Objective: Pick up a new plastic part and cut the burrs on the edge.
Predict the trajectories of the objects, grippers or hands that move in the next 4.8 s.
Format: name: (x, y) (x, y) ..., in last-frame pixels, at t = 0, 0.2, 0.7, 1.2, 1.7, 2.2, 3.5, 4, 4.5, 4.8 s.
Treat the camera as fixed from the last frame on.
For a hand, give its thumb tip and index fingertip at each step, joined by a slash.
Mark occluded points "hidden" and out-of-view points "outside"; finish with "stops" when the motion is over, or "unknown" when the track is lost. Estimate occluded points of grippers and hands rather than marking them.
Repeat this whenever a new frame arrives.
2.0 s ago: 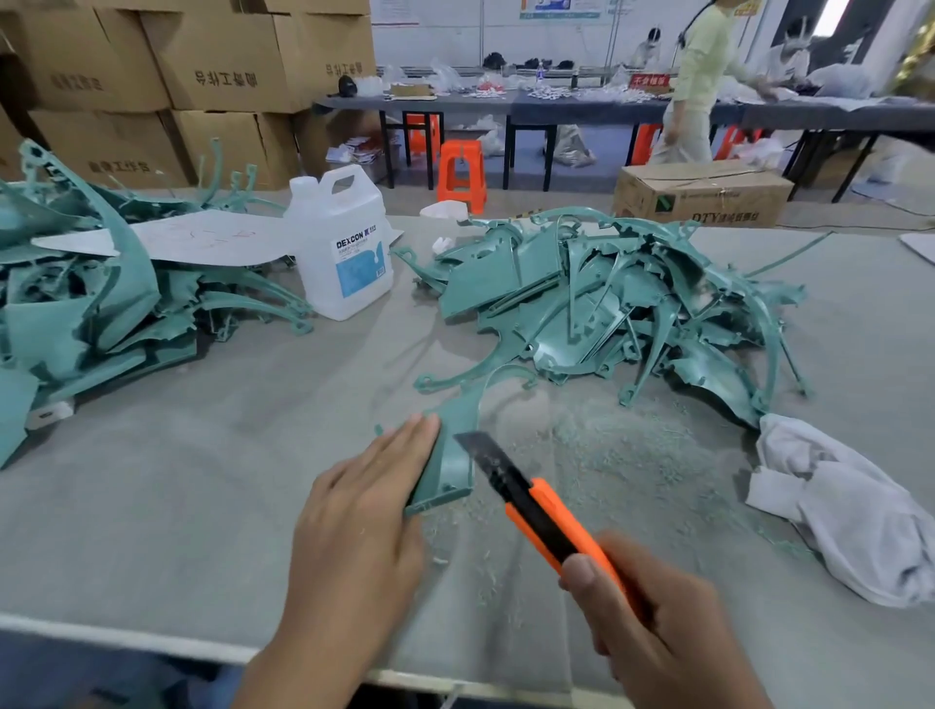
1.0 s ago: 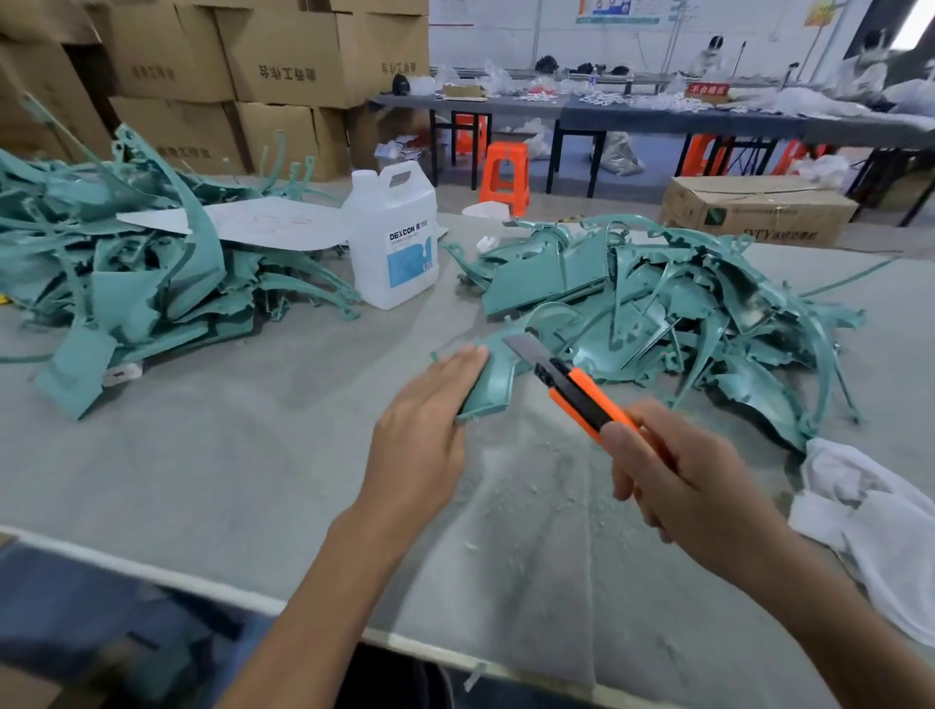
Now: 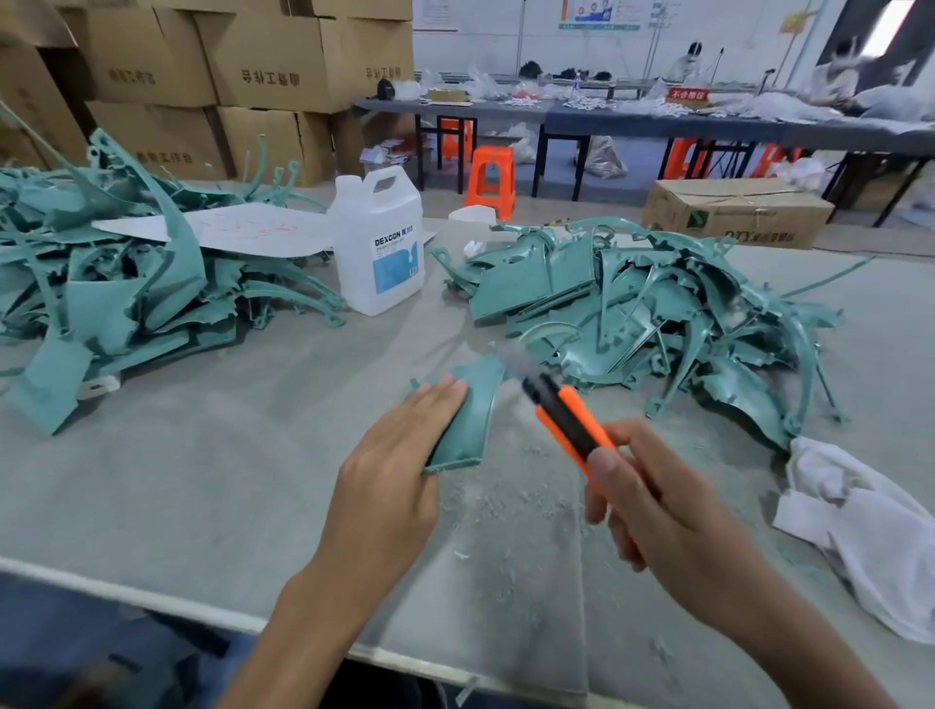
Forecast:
green plastic part with curved arm: (470, 414) (466, 424) (451, 440) (471, 416) (492, 444) (481, 437) (444, 490) (444, 498) (444, 506) (432, 496)
orange utility knife: (570, 420) (572, 431) (550, 398) (611, 372) (596, 386) (596, 396) (646, 356) (579, 402) (598, 391) (575, 470)
left hand: (411, 464)/(452, 383) (399, 473)/(450, 391) (438, 471)/(453, 395) (471, 418)/(436, 390) (479, 427)/(482, 409) (460, 410)/(456, 395) (431, 473)/(454, 475) unknown
right hand: (600, 468)/(579, 463) (593, 466)/(581, 466) (570, 432)/(555, 434) (600, 402)/(595, 411) (592, 419)/(592, 424) (607, 414)/(598, 408) (656, 370)/(647, 369) (600, 410)/(588, 401) (614, 404)/(599, 409) (596, 504)/(594, 494)

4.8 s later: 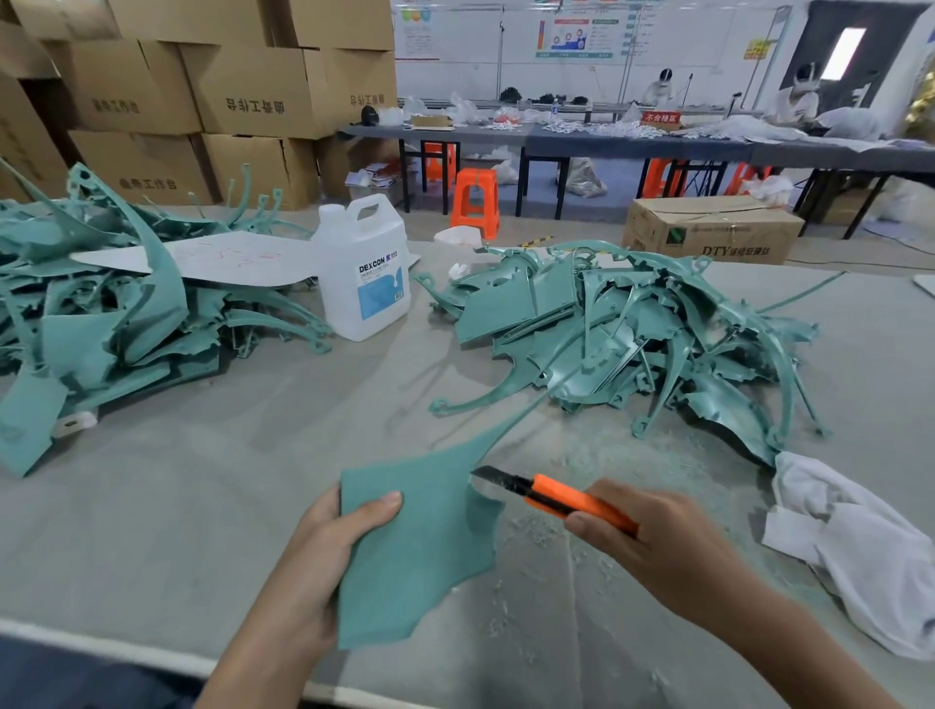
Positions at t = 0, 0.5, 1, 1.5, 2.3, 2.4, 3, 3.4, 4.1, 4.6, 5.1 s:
green plastic part with curved arm: (419, 529) (443, 491) (454, 505) (452, 502) (450, 506) (445, 514) (423, 509) (427, 507) stops
orange utility knife: (562, 498) (563, 478) (571, 502) (558, 515) (564, 483) (577, 474) (623, 442) (626, 440) (612, 447) (635, 441) (630, 443)
left hand: (405, 510)/(411, 492) (439, 469)/(435, 452) (444, 483)/(444, 471) (444, 482)/(449, 474) (443, 486)/(428, 469) (437, 492)/(413, 462) (541, 407)/(536, 395) (532, 397)/(533, 415) (542, 406)/(553, 419) stops
right hand: (584, 534)/(583, 521) (572, 500)/(594, 506) (578, 516)/(610, 535) (569, 527)/(596, 531) (570, 496)/(584, 506) (583, 490)/(602, 510) (633, 464)/(637, 496) (633, 464)/(631, 486) (613, 470)/(618, 467) (628, 461)/(630, 473) (635, 460)/(631, 468)

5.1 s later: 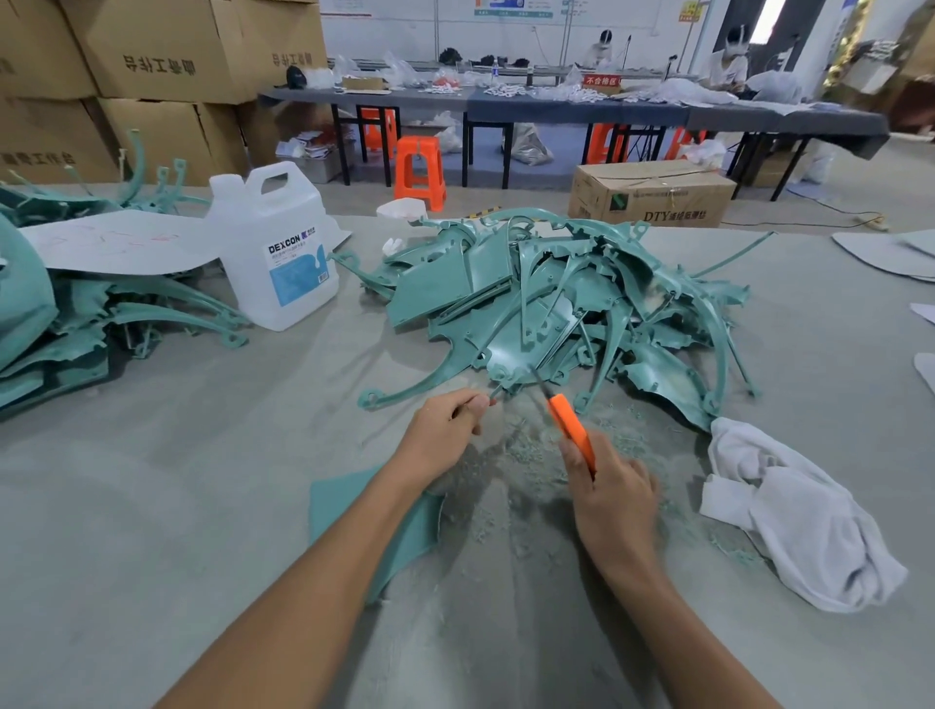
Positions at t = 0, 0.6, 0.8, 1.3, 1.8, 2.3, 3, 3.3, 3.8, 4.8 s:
green plastic part with curved arm: (362, 509) (405, 487) (414, 473) (413, 474) (412, 474) (424, 474) (426, 464) (427, 466) (441, 476) (449, 482)
orange utility knife: (570, 424) (537, 437) (510, 459) (499, 493) (506, 482) (514, 468) (522, 492) (526, 488) (545, 474) (512, 519)
left hand: (482, 394)/(495, 411) (449, 537)/(415, 478) (441, 526)/(416, 459) (437, 526)/(386, 451) (438, 522)/(383, 448) (448, 516)/(398, 460) (455, 507)/(400, 456) (454, 507)/(401, 460) (471, 531)/(414, 457) (436, 490)/(406, 521)
right hand: (574, 442)/(572, 449) (551, 464)/(555, 453) (536, 474)/(540, 464) (524, 497)/(534, 498) (526, 487)/(530, 486) (531, 478)/(540, 480) (543, 501)/(553, 505) (546, 495)/(556, 497) (563, 488)/(571, 483) (518, 586)/(519, 516)

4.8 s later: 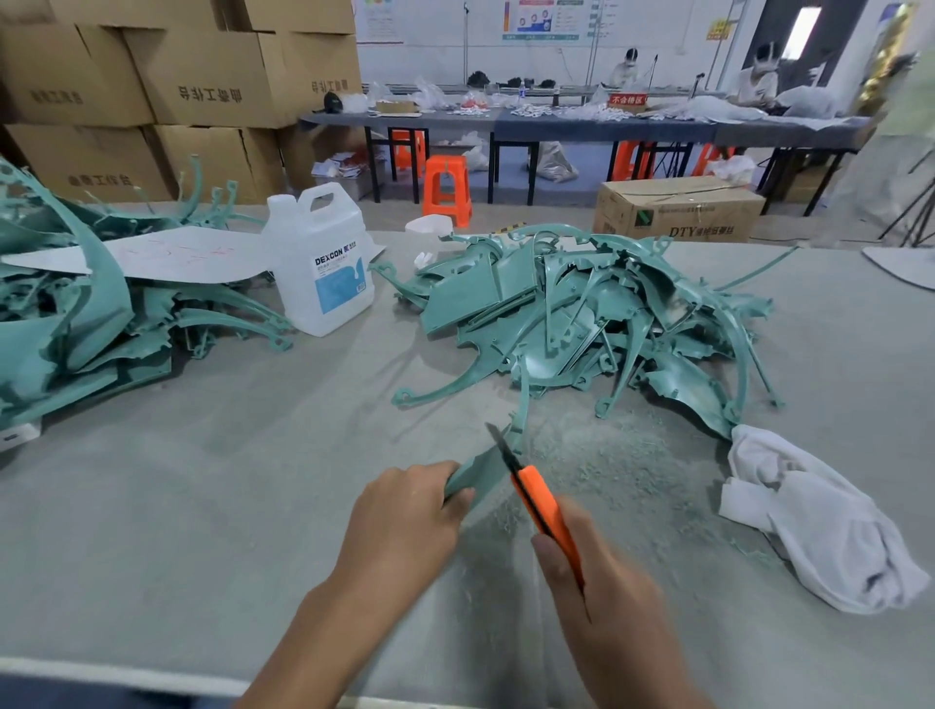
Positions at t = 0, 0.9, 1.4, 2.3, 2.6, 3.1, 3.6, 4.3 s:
green plastic part with curved arm: (479, 471) (481, 465) (398, 402) (457, 403) (455, 411) (484, 428) (468, 434) (469, 444)
orange utility knife: (538, 500) (586, 474) (611, 473) (528, 399) (519, 407) (612, 377) (569, 445) (494, 524)
left hand: (467, 477)/(440, 503) (473, 469)/(444, 480) (341, 384)/(363, 352) (458, 425)/(474, 371) (461, 429)/(473, 379) (464, 463)/(485, 430) (467, 395)/(477, 390) (465, 418)/(455, 402)
right hand: (543, 558)/(543, 499) (589, 510)/(576, 492) (616, 530)/(593, 501) (543, 457)/(522, 433) (536, 457)/(520, 442) (579, 415)/(585, 422) (550, 451)/(546, 454) (495, 508)/(481, 514)

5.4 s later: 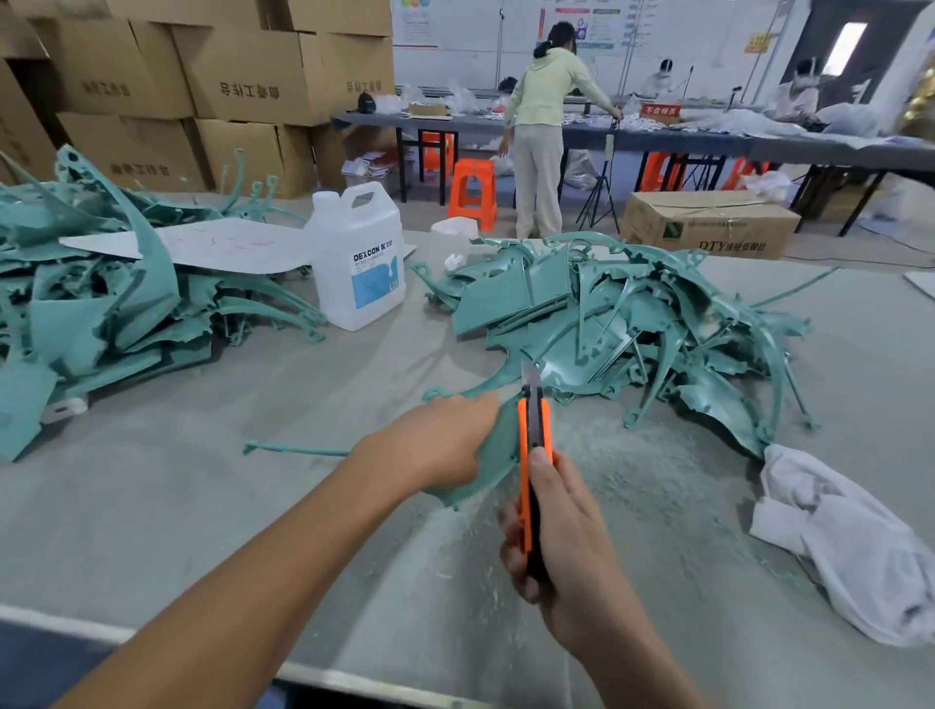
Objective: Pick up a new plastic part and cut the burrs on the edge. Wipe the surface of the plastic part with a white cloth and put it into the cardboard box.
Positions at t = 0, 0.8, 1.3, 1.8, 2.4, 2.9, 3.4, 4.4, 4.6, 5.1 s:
green plastic part with curved arm: (489, 453) (487, 461) (450, 497) (480, 474) (496, 377) (454, 434) (443, 432) hidden hidden outside
orange utility knife: (535, 453) (629, 522) (655, 540) (655, 540) (655, 540) (655, 540) (655, 540) hidden hidden hidden
white cloth: (850, 538) (850, 538) (809, 513) (773, 491) (419, 439) (575, 405) (470, 423) hidden hidden hidden
left hand: (461, 440)/(474, 425) (459, 463)/(466, 458) (382, 483)/(416, 452) (484, 524)/(480, 491) (505, 542)/(519, 496) (438, 466)/(415, 434) (466, 449)/(521, 428) unknown
right hand: (533, 453)/(513, 474) (652, 519)/(663, 527) unknown

